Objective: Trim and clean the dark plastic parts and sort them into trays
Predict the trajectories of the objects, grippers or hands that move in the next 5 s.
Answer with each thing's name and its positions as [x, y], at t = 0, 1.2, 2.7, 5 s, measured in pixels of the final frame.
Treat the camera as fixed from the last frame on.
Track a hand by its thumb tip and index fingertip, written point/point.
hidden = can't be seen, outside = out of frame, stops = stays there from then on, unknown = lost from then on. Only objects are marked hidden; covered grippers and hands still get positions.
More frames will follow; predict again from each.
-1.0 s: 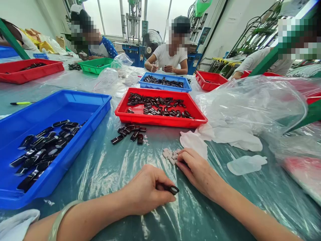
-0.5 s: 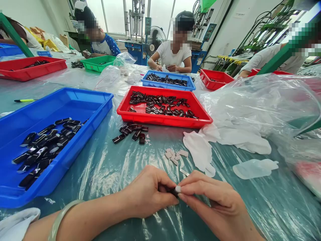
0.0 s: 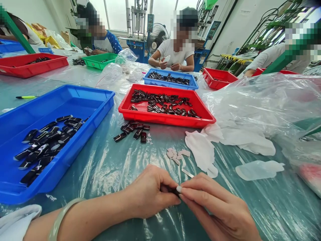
small black plastic shell: [174, 191] [174, 192] [179, 197] [51, 133]
left hand: [180, 199]/[177, 203] [180, 201]/[180, 204] [181, 209]/[185, 211] [57, 132]/[57, 137]
right hand: [189, 195]/[179, 198] [186, 192]/[177, 196] [187, 192]/[183, 198] [189, 199]/[183, 182]

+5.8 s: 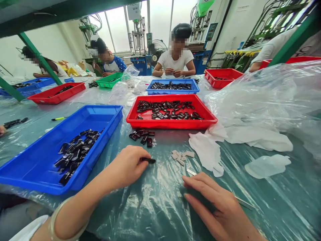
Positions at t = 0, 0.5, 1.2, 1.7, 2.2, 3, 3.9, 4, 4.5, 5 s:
small black plastic shell: [149, 160] [180, 192] [181, 188] [179, 180] [183, 186] [187, 200] [187, 204] stops
translucent squeeze bottle: [266, 166] [266, 166] [266, 166] [266, 166] [267, 165] [205, 183] [203, 190] [204, 191] [206, 194] [203, 191]
left hand: [147, 160]/[151, 163] [187, 185]/[183, 184] [187, 173]/[181, 192] [188, 177]/[185, 187] [194, 193]/[191, 196] [196, 219]/[196, 215] [195, 223]/[196, 224] [195, 223]/[195, 225] [196, 223]/[193, 227] [196, 221]/[187, 224]
right hand: [192, 193]/[182, 182] [182, 198]/[178, 196] [181, 200]/[181, 195] [194, 197]/[189, 192] [253, 162]/[259, 154] [218, 180]/[195, 170] [218, 195]/[193, 180] [218, 195]/[194, 180] [220, 199]/[194, 185] [217, 201]/[191, 185]

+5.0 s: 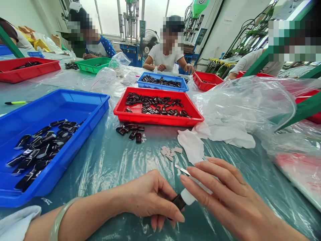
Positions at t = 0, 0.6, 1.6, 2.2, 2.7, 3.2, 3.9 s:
small black plastic shell: [178, 203] [178, 203] [176, 204] [169, 189] [167, 185] stops
translucent squeeze bottle: [197, 189] [194, 184] [227, 161] [234, 160] stops
small pale oval insert: hidden hidden hidden hidden hidden [169, 159] [174, 178]
left hand: [187, 217]/[177, 221] [187, 220]/[177, 221] [187, 227]/[189, 210] [178, 204]/[180, 196] [173, 197]/[175, 194] [173, 196]/[176, 196] [173, 197]/[176, 197]
right hand: [209, 197]/[183, 182] [204, 191]/[181, 177] [214, 164]/[215, 151] [236, 158]/[269, 139] [174, 157]/[173, 162] [174, 159]/[170, 160] [183, 179]/[176, 181]

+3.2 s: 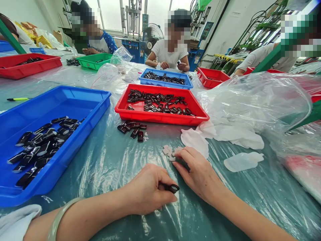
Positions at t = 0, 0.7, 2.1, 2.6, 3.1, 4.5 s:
small pale oval insert: [172, 159] [178, 180] [172, 187] stops
left hand: [177, 199]/[179, 198] [177, 199]/[179, 199] [176, 199]/[173, 206] [174, 199]/[172, 203] [175, 201]/[170, 203] [174, 202]/[176, 203]
right hand: [177, 160]/[173, 160] [188, 182]/[180, 184] [184, 191]/[170, 192] [168, 154]/[163, 158] [143, 139]/[145, 136] [172, 187]/[175, 187]

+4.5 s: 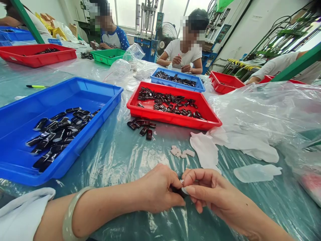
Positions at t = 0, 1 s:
left hand: [182, 204]/[184, 205] [185, 204]/[191, 208]

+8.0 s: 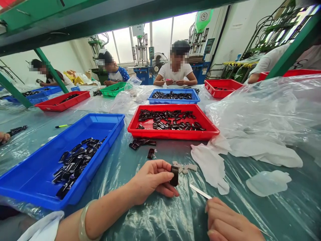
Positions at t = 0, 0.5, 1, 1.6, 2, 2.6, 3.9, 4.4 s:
small black plastic shell: [174, 176] [178, 179] [178, 186] [185, 206] [186, 210] [187, 214] [188, 222] [189, 225]
translucent squeeze bottle: [267, 183] [267, 183] [267, 183] [236, 185] [208, 191] [204, 196] [206, 205] [202, 202]
left hand: [177, 174]/[173, 173] [177, 172]/[180, 176] [185, 187]/[178, 182] [193, 217]/[187, 204] [194, 226]/[193, 217] [194, 228]/[195, 225] [193, 236]/[198, 229] [191, 239]/[195, 235]

